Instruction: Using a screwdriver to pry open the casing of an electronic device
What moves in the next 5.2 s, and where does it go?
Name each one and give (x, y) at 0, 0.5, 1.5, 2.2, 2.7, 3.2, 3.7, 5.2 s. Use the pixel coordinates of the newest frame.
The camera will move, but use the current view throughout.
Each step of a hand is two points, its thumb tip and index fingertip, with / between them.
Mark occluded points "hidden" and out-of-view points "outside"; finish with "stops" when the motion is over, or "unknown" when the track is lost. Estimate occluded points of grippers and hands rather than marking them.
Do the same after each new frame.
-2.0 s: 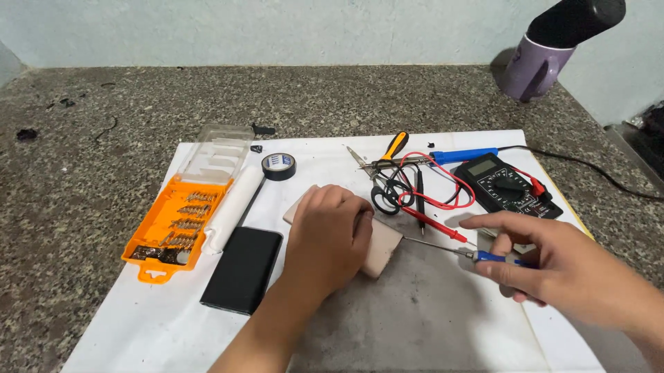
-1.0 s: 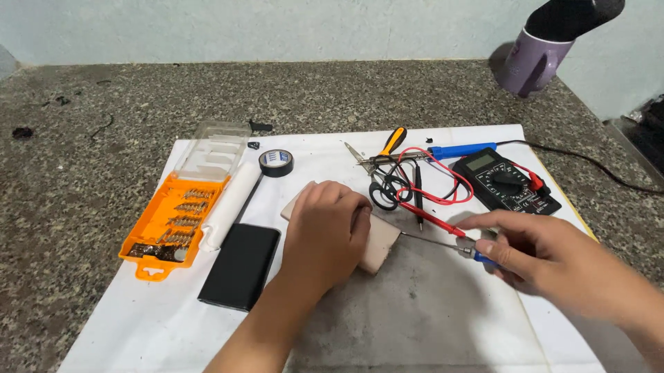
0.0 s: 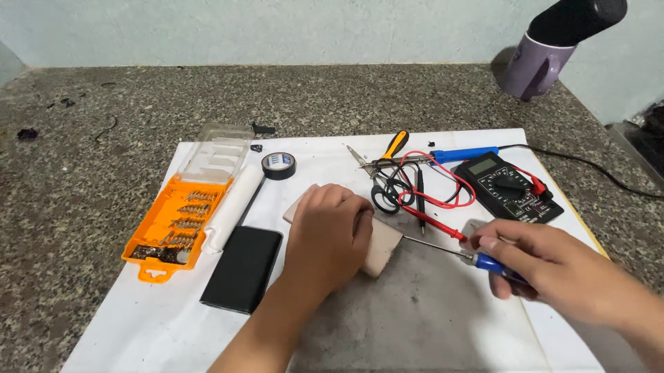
right hand: (479, 245)/(470, 263) (476, 260)/(465, 247) (478, 264)/(463, 250) (483, 264)/(460, 255) (483, 258)/(460, 238) (482, 257)/(461, 243) (492, 243)/(464, 245) (481, 251)/(463, 243)

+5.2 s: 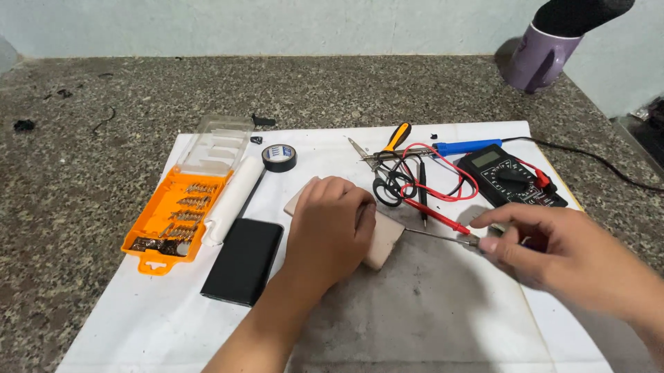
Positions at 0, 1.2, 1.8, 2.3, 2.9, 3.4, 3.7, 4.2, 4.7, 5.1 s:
right hand: (483, 245)/(466, 236) (491, 235)/(469, 228) (494, 246)/(472, 235) (493, 233)/(477, 250) (487, 263)/(456, 229) (493, 254)/(464, 224) (486, 234)/(461, 220) (490, 251)/(467, 223) (482, 248)/(455, 238) (494, 256)/(459, 229)

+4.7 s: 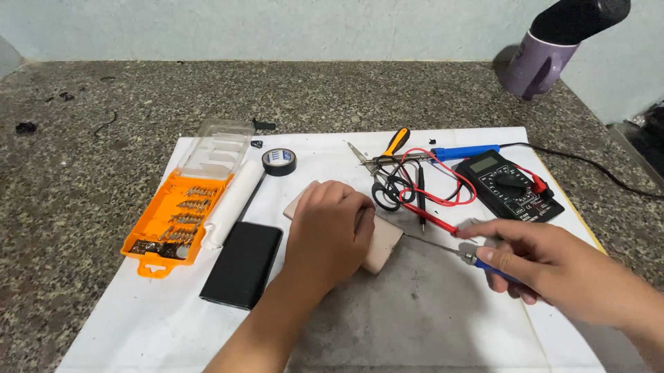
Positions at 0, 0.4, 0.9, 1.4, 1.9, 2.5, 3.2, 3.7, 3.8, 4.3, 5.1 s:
right hand: (480, 252)/(453, 242) (491, 261)/(456, 234) (490, 250)/(454, 240) (497, 250)/(464, 239) (500, 251)/(467, 243) (497, 258)/(469, 237) (482, 261)/(461, 244) (481, 263)/(460, 246) (485, 254)/(461, 247) (482, 263)/(458, 224) (501, 251)/(462, 233)

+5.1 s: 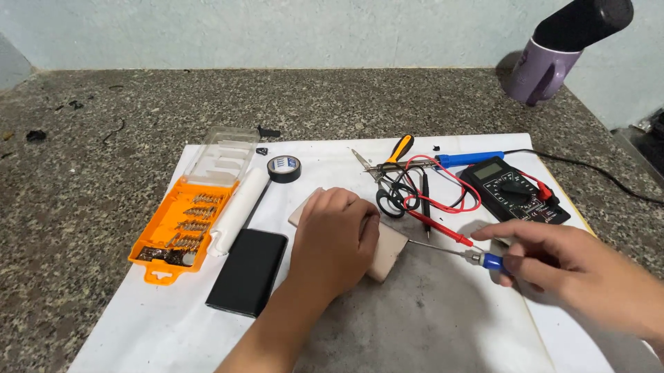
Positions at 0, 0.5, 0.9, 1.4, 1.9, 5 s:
left hand: (373, 218)/(373, 220) (373, 218)/(374, 219) (373, 218)/(374, 220) (374, 218)/(374, 219) (373, 218)/(373, 220) (222, 298)/(245, 240)
right hand: (507, 259)/(467, 240) (500, 251)/(467, 245) (492, 261)/(470, 240) (486, 269)/(463, 242) (486, 274)/(463, 247) (499, 267)/(468, 250)

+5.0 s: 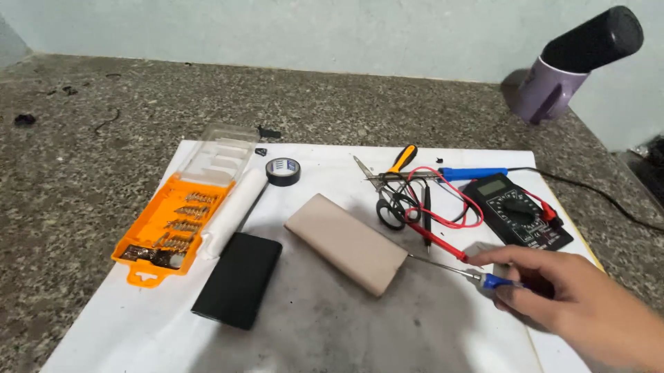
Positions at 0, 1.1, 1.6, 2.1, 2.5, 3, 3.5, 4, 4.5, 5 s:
left hand: (197, 328)/(230, 260) (377, 247)/(387, 235) stops
right hand: (496, 287)/(465, 267) (501, 284)/(468, 280) (496, 276)/(470, 277) (507, 297)/(465, 272) (505, 276)/(470, 266) (495, 275)/(476, 281) (491, 293)/(472, 264) (488, 293)/(467, 263) (494, 292)/(477, 264) (491, 296)/(470, 263)

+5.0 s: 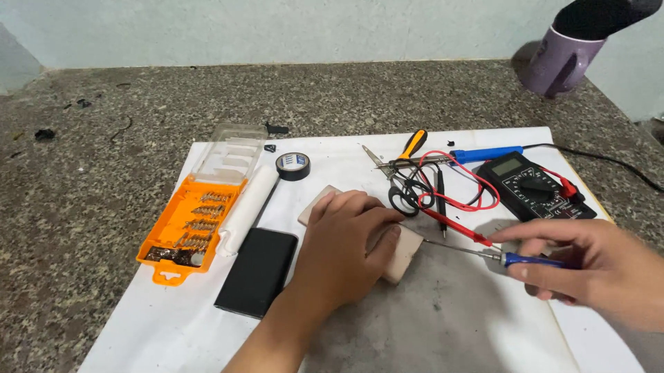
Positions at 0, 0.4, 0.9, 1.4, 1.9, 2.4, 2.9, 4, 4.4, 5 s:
right hand: (514, 275)/(490, 244) (516, 263)/(490, 243) (524, 253)/(480, 239) (514, 262)/(479, 238) (512, 264)/(486, 253) (514, 264)/(478, 234) (526, 255)/(485, 237) (519, 254)/(483, 224) (511, 264)/(485, 242) (511, 270)/(484, 246)

